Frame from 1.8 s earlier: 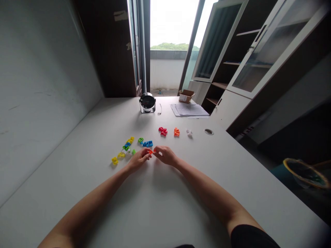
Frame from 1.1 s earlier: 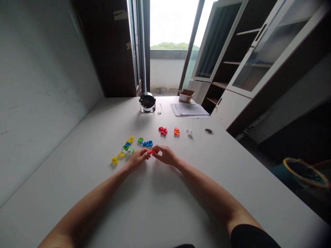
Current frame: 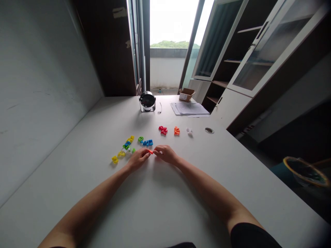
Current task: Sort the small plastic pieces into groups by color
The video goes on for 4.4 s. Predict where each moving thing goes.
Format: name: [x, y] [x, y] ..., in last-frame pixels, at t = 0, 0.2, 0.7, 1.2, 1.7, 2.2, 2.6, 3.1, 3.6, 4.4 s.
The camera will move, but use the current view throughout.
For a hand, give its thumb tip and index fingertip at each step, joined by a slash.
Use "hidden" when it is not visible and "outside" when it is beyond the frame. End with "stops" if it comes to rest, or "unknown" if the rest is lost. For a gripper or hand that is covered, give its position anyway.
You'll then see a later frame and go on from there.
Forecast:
orange plastic piece: [152, 152] [151, 152] [151, 151] [171, 137] [176, 135] stops
white plastic piece: [129, 152] [129, 152] [129, 152] [129, 152] [129, 152] [129, 152] [129, 152] [129, 152] [129, 152] [151, 151]
white plastic piece: hidden hidden hidden hidden hidden hidden hidden [136, 157] [136, 157] [148, 155]
yellow plastic piece: [114, 161] [114, 161] [114, 161] [114, 161] [114, 161] [114, 161] [114, 161] [108, 158] stops
green plastic piece: [133, 150] [133, 150] [133, 150] [133, 150] [133, 150] [133, 150] [133, 150] [133, 150] [140, 153] hidden
left hand: [150, 153]/[152, 154] [150, 153]/[151, 154] [148, 151]/[150, 155] [146, 152]/[148, 153] [142, 151]/[144, 148] [146, 156]/[149, 155] [138, 150]/[143, 149] [130, 148]/[127, 147] [138, 150]/[136, 148] [149, 158]/[151, 152]
right hand: [154, 152]/[156, 155] [153, 153]/[155, 154] [155, 153]/[155, 151] [173, 138]/[175, 139] [177, 137]/[178, 137] [175, 137]/[173, 137] [175, 137]/[173, 137] [174, 137]/[173, 138] [174, 138]/[172, 138] [169, 140]/[168, 140]

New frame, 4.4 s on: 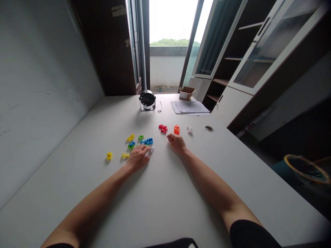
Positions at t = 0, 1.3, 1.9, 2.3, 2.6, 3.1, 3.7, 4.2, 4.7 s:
yellow plastic piece: [129, 139] [129, 139] [129, 139] [129, 139] [129, 139] [129, 139] [129, 139] [124, 143] [123, 144]
green plastic piece: [130, 147] [142, 147] hidden hidden hidden hidden [133, 145] stops
blue plastic piece: [132, 144] [144, 143] stops
left hand: [149, 156]/[151, 150] [144, 148]/[143, 142] [146, 149]/[149, 144] [147, 151]/[147, 148] [143, 149]/[146, 147] [137, 145]/[139, 142] [125, 142]/[129, 140] [122, 142]/[125, 142] [123, 152]/[124, 142]
right hand: [169, 138]/[168, 139] [155, 152]/[150, 149] [156, 151]/[154, 150] [158, 146]/[157, 146] stops

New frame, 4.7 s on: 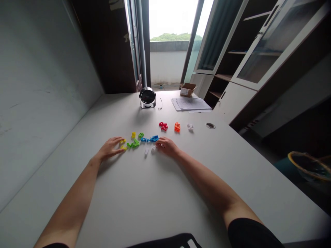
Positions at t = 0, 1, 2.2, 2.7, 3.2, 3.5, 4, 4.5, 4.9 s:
yellow plastic piece: [124, 148] hidden [122, 139] stops
left hand: [123, 150]/[124, 140] [131, 134]/[131, 136] [147, 138]/[147, 135] [151, 148]/[151, 146] [153, 148]/[154, 144] [153, 146]/[154, 145] stops

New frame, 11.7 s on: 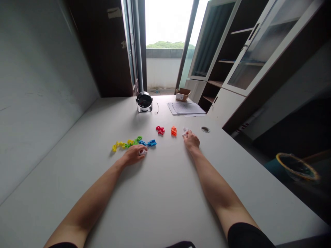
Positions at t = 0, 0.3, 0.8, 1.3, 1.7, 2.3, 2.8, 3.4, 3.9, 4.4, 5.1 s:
white plastic piece: [143, 152] [145, 151] [145, 151] [147, 149] [155, 150] stops
left hand: [142, 155]/[147, 152] [145, 153]/[148, 149] [147, 153]/[148, 150] [146, 152]/[147, 149] [155, 152]/[153, 152] [154, 152]/[153, 150] [151, 152]/[153, 149] [154, 153]/[152, 152] [153, 153]/[153, 151] [153, 154]/[153, 151] [154, 154]/[152, 154]
right hand: [185, 136]/[187, 135] [186, 135]/[187, 135] [185, 136]/[184, 137] [179, 139]/[177, 139] [159, 151]/[156, 149] [157, 152]/[157, 151] stops

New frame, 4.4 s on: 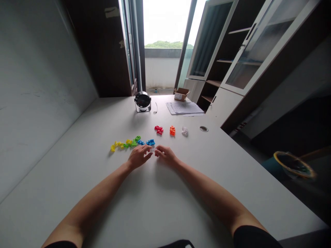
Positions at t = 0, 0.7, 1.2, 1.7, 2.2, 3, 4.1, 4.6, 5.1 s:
white plastic piece: [153, 150] [153, 151] [153, 151] [154, 151] [169, 142] [185, 136] stops
left hand: [152, 153]/[152, 151] [153, 154]/[151, 154] [151, 152]/[149, 155] [149, 152]/[152, 151] [148, 152]/[151, 153] [148, 151]/[150, 152] [147, 150]/[149, 144] [146, 150]/[148, 143] [147, 151]/[149, 146]
right hand: [155, 151]/[156, 154] [155, 152]/[156, 152] [155, 153]/[154, 152] [157, 152]/[158, 152] [171, 142]/[173, 143] [185, 137]/[184, 138] [155, 147]/[153, 142] [153, 150]/[151, 148] [153, 148]/[154, 146]

